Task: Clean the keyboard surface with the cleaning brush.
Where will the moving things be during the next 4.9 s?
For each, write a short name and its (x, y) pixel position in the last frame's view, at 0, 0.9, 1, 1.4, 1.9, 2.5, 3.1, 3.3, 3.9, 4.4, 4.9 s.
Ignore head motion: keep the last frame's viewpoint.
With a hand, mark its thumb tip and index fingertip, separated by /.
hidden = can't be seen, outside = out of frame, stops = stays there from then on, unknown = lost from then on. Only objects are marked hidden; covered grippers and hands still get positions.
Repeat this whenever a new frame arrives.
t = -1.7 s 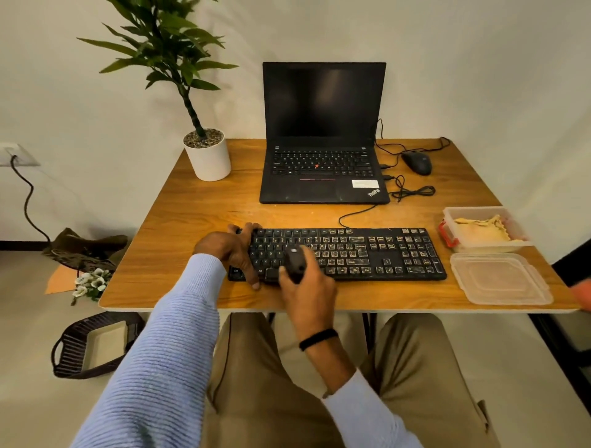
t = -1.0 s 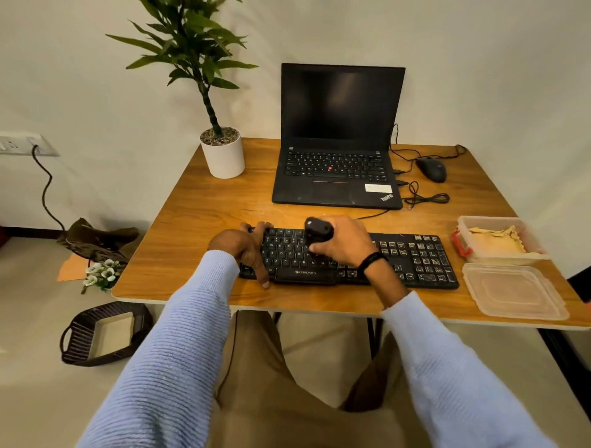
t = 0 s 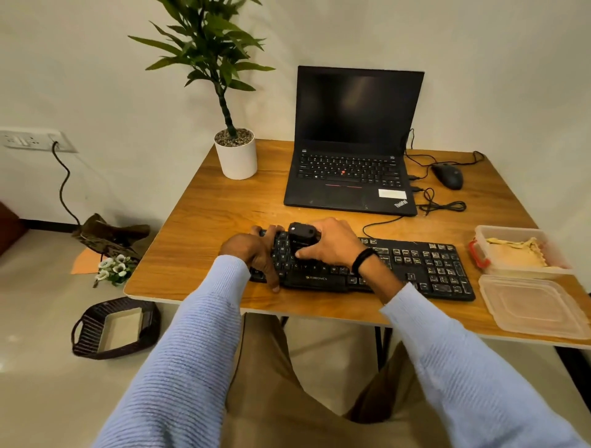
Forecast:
black cleaning brush: (302, 238) (315, 223) (286, 242) (305, 220) (320, 239) (338, 247) (367, 245) (371, 238) (356, 230) (337, 243) (350, 224)
left hand: (272, 293)/(279, 227) (272, 293)/(279, 227) (272, 294)/(276, 228) (272, 293)/(277, 227) (273, 292)/(279, 228) (274, 294)/(280, 228) (273, 295)/(281, 229) (293, 291)/(302, 220) (318, 294)/(323, 229) stops
right hand: (298, 247)/(306, 239) (300, 232)/(310, 229) (284, 248)/(295, 243) (293, 231)/(302, 227) (313, 254)/(321, 244) (326, 266)/(332, 255) (355, 262)/(365, 250) (361, 250)/(372, 220) (345, 240)/(351, 221) (334, 248)/(340, 233) (338, 234)/(346, 220)

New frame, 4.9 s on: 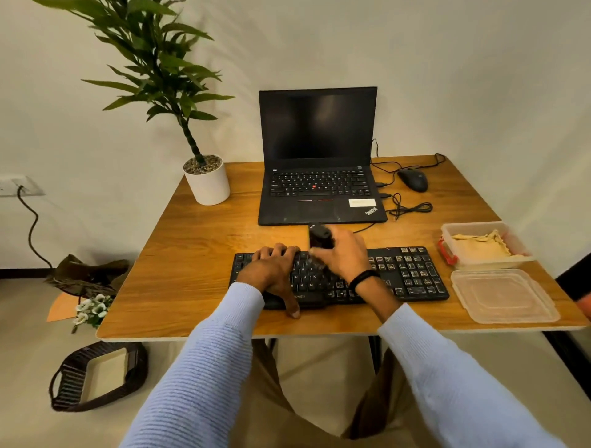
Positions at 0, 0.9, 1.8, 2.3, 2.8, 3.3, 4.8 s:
black cleaning brush: (320, 239) (343, 232) (338, 228) (339, 236) (344, 232) (347, 235) (359, 231)
right hand: (310, 250)/(316, 235) (334, 236)/(344, 226) (342, 235)/(326, 208) (344, 235)/(320, 212) (349, 236)/(330, 207) (352, 237)/(332, 211) (364, 241)/(349, 202)

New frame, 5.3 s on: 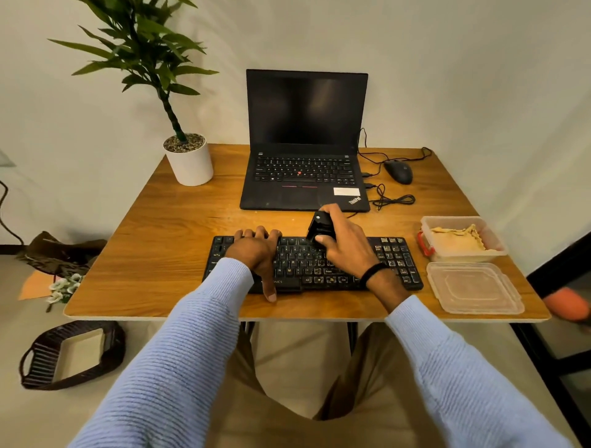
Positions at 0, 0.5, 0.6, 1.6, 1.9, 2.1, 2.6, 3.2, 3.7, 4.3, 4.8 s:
black cleaning brush: (320, 229) (324, 241) (326, 239) (319, 256) (319, 260) (319, 263) (363, 228) (334, 251) (344, 250) (346, 259) (348, 231)
left hand: (272, 297)/(277, 232) (271, 296)/(276, 234) (272, 296)/(276, 235) (271, 296)/(275, 233) (272, 296)/(276, 234) (271, 296)/(276, 234) (286, 297)/(280, 232) (298, 298)/(297, 232) stops
right hand: (319, 241)/(319, 215) (321, 254)/(320, 228) (322, 251)/(321, 226) (317, 265)/(313, 242) (317, 270)/(315, 247) (318, 271)/(315, 249) (358, 234)/(367, 219) (330, 262)/(331, 243) (337, 265)/(337, 245) (343, 272)/(342, 255) (339, 244)/(344, 231)

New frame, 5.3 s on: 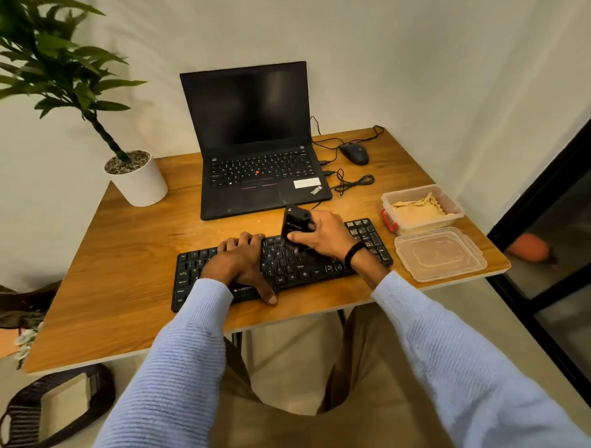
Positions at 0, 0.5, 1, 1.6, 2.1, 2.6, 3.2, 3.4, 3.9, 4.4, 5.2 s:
black cleaning brush: (295, 225) (283, 241) (279, 226) (283, 221) (292, 224) (288, 232) (319, 230) (319, 239) (343, 251) (350, 237) (373, 255)
left hand: (273, 301)/(262, 235) (273, 300)/(260, 236) (273, 299)/(261, 235) (273, 299)/(260, 234) (274, 298)/(262, 235) (274, 299)/(262, 235) (274, 299)/(262, 234) (274, 299)/(262, 235) (275, 298)/(260, 231) (307, 287)/(288, 225) (305, 292)/(298, 225)
right hand: (288, 239)/(293, 229) (280, 249)/(284, 237) (274, 237)/(281, 228) (277, 228)/(283, 227) (289, 230)/(293, 218) (286, 238)/(292, 234) (308, 241)/(315, 232) (309, 252)/(316, 242) (334, 255)/(341, 248) (335, 244)/(352, 224) (358, 256)/(370, 248)

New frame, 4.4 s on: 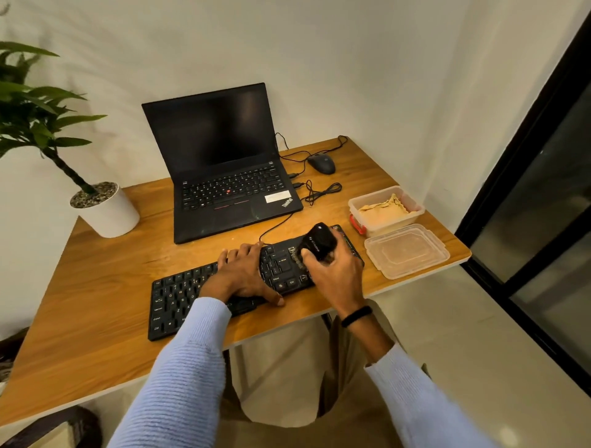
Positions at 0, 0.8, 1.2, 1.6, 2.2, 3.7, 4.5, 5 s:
black cleaning brush: (317, 244) (340, 259) (308, 260) (305, 256) (302, 243) (302, 253) (327, 231) (285, 244)
right hand: (303, 253)/(318, 231) (327, 261)/(337, 252) (305, 264)/(311, 254) (301, 261)/(310, 253) (294, 255)/(301, 247) (292, 268)/(296, 254) (314, 236)/(323, 226) (280, 249)/(283, 234)

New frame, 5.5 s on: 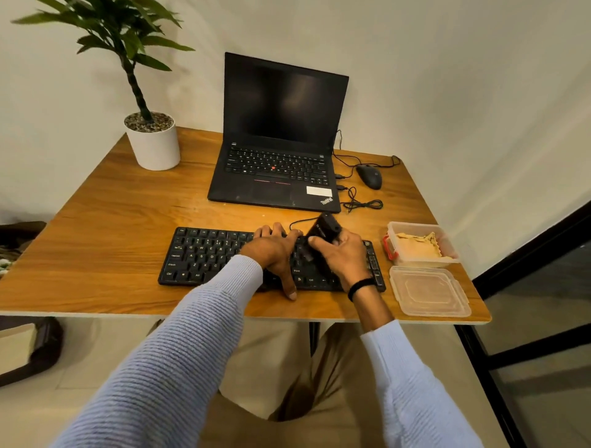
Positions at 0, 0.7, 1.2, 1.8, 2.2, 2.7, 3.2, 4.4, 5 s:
black cleaning brush: (320, 235) (323, 238) (323, 249) (344, 241) (378, 235) (329, 237) (329, 218) (365, 257) (378, 281)
left hand: (293, 296)/(298, 231) (292, 296)/(298, 230) (291, 296)/(297, 231) (293, 298)/(299, 231) (293, 297)/(299, 232) (293, 295)/(299, 231) (293, 296)/(295, 230) (293, 297)/(293, 229) (327, 298)/(329, 234)
right hand: (312, 239)/(320, 232) (314, 239)/(323, 232) (311, 249)/(324, 245) (333, 252)/(340, 240) (369, 232)/(397, 217) (321, 244)/(329, 223) (320, 226)/(330, 213) (352, 263)/(362, 248) (367, 280)/(382, 266)

